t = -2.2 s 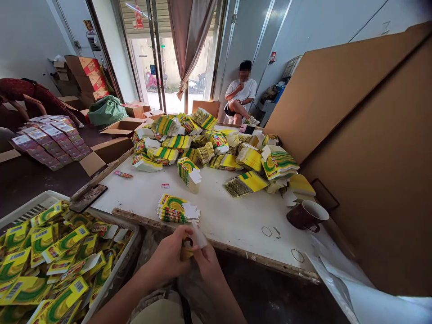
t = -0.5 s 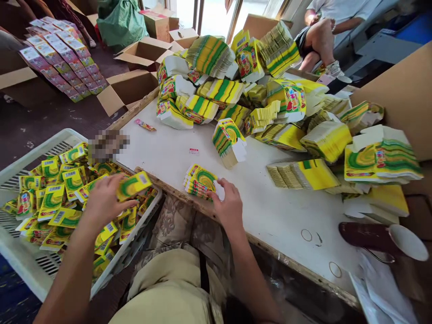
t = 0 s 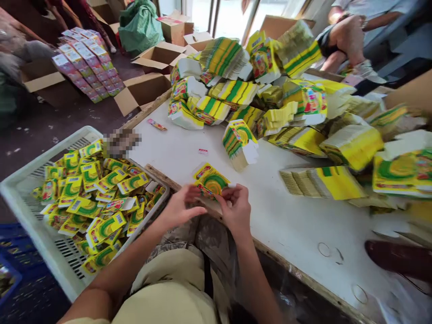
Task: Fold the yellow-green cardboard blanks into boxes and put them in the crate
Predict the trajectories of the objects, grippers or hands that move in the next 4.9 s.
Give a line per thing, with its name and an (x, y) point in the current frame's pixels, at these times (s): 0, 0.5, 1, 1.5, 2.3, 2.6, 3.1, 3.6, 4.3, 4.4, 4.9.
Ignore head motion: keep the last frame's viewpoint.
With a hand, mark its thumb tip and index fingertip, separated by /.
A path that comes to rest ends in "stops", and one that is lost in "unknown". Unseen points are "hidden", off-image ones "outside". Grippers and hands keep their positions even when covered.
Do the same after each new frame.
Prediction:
yellow-green cardboard box: (213, 181) (198, 190) (212, 207) (217, 220) (206, 209) (207, 211) hidden hidden hidden hidden hidden
yellow-green cardboard box: hidden (213, 184) (213, 184) (213, 184) (213, 184) (213, 184) (212, 182) (185, 198) (188, 194) (190, 195) (207, 206)
left hand: (207, 208)/(205, 192) (194, 197)/(200, 184) (189, 206)/(199, 174) (217, 234)/(223, 202) (206, 219)/(208, 199) (204, 219)/(209, 201) (160, 190)/(150, 171) (186, 194)/(199, 192) (198, 208)/(189, 189) (200, 206)/(190, 187) (184, 203)/(191, 175)
right hand: (217, 195)/(226, 189) (201, 209)/(206, 198) (228, 212)/(222, 211) (220, 212)/(217, 195) (211, 218)/(210, 198) (209, 221)/(207, 213) (220, 193)/(223, 186) (194, 222)/(203, 206) (191, 223)/(189, 213) (192, 221)/(188, 218) (222, 213)/(213, 209)

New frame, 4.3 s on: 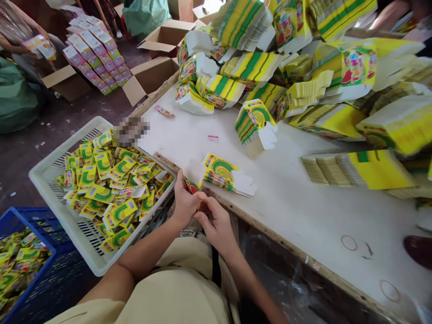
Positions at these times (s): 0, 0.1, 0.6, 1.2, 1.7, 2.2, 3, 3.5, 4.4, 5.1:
yellow-green cardboard box: (194, 180) (196, 182) (215, 193) (220, 206) (219, 197) (212, 194) (131, 162) hidden hidden hidden
yellow-green cardboard box: (225, 172) (225, 172) (225, 172) (225, 172) (225, 172) (225, 172) (223, 170) (180, 181) (202, 203) (214, 204)
left hand: (205, 194)/(196, 176) (206, 192)/(196, 174) (189, 189)/(197, 161) (217, 215)/(226, 193) (210, 206)/(215, 181) (206, 204)/(211, 186) (175, 186)/(170, 173) (186, 171)/(198, 178) (213, 220)/(213, 181) (214, 216)/(218, 190)
right hand: (198, 209)/(196, 200) (199, 208)/(195, 204) (231, 200)/(221, 196) (224, 197)/(217, 182) (222, 202)/(226, 181) (221, 203)/(215, 197) (230, 182)/(234, 174) (194, 208)/(200, 192) (222, 209)/(213, 204) (215, 206)/(216, 185)

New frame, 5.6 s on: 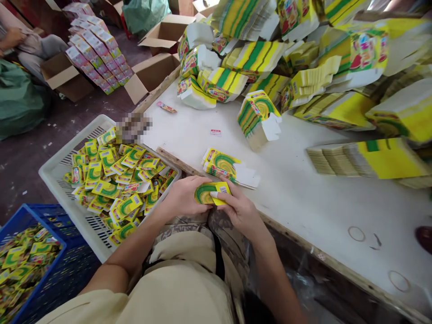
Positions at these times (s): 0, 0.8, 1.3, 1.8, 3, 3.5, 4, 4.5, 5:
yellow-green cardboard box: (212, 193) (134, 156) stops
yellow-green cardboard box: (225, 167) (223, 162) (199, 177) (208, 191) (210, 193) (207, 193) (205, 187) (143, 166) (143, 166)
yellow-green cardboard box: hidden hidden (223, 163) (223, 163) (223, 163) (223, 163) (223, 163) (223, 160) (189, 175)
left hand: (211, 204)/(213, 185) (192, 186)/(188, 173) (203, 182)/(206, 168) (211, 211)/(212, 172) (208, 204)/(212, 185) (204, 203)/(209, 184) (202, 200)/(206, 179) (178, 184)/(175, 173) (177, 173)/(198, 167)
right hand: (218, 204)/(210, 193) (229, 176)/(238, 166) (204, 200)/(207, 183) (227, 201)/(213, 200) (212, 205)/(208, 186) (205, 203)/(203, 191) (201, 199)/(210, 176) (233, 175)/(238, 165) (195, 209)/(202, 186)

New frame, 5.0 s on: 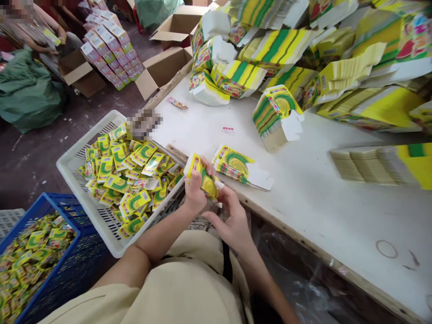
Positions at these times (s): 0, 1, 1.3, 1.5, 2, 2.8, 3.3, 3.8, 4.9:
yellow-green cardboard box: (203, 176) (232, 203) (227, 206) (222, 196) (220, 192) (152, 165) stops
yellow-green cardboard box: (238, 166) (238, 166) (238, 166) (238, 166) (238, 166) (237, 160) (209, 183) (217, 177) (228, 205)
left hand: (190, 172)/(211, 166) (229, 219)/(235, 188) (223, 217)/(233, 198) (222, 210)/(228, 186) (216, 205)/(216, 185) (161, 177)/(150, 158) (215, 193)/(226, 178) (231, 187)/(219, 173) (230, 214)/(239, 187)
right hand: (205, 210)/(214, 187) (239, 200)/(251, 177) (232, 200)/(231, 178) (220, 206)/(217, 187) (226, 205)/(221, 193) (242, 175)/(246, 167) (222, 198)/(235, 183) (219, 198)/(222, 187) (236, 195)/(232, 176)

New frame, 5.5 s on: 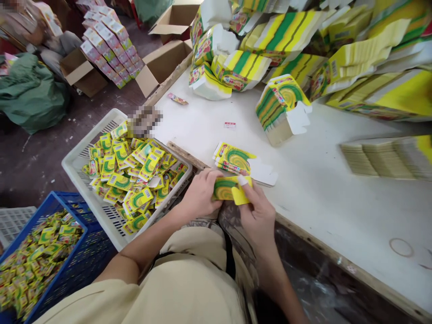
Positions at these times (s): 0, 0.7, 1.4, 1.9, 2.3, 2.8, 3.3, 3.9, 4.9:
yellow-green cardboard box: (231, 188) (222, 189) (199, 176) (148, 152) stops
yellow-green cardboard box: (240, 160) (240, 160) (240, 160) (238, 158) (202, 174) (209, 175) (225, 191) (229, 205) (223, 195)
left hand: (221, 199)/(225, 178) (219, 199)/(221, 179) (193, 184)/(192, 167) (216, 194)/(213, 174) (194, 165)/(210, 167) (221, 179)/(209, 163) (200, 188)/(221, 166) (232, 212)/(240, 190) (217, 202)/(224, 186)
right hand: (237, 197)/(235, 178) (225, 197)/(222, 187) (222, 190)/(236, 169) (242, 177)/(254, 168) (206, 200)/(215, 181) (213, 201)/(211, 194) (249, 197)/(238, 193) (231, 192)/(226, 175) (226, 205)/(223, 198)

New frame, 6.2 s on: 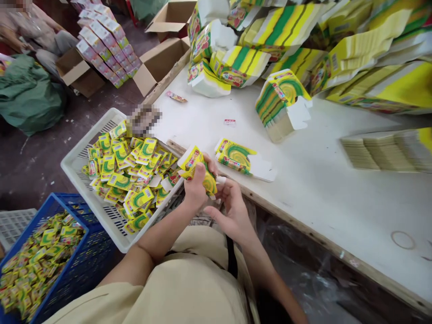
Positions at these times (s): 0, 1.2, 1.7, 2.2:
yellow-green cardboard box: (198, 170) (228, 192) (223, 194) (222, 190)
left hand: (196, 164)/(208, 168) (231, 210)/(233, 182) (228, 202)/(229, 179) (218, 200)/(222, 182)
right hand: (203, 205)/(214, 185) (235, 198)/(263, 172) (222, 199)/(222, 176) (227, 202)/(220, 190)

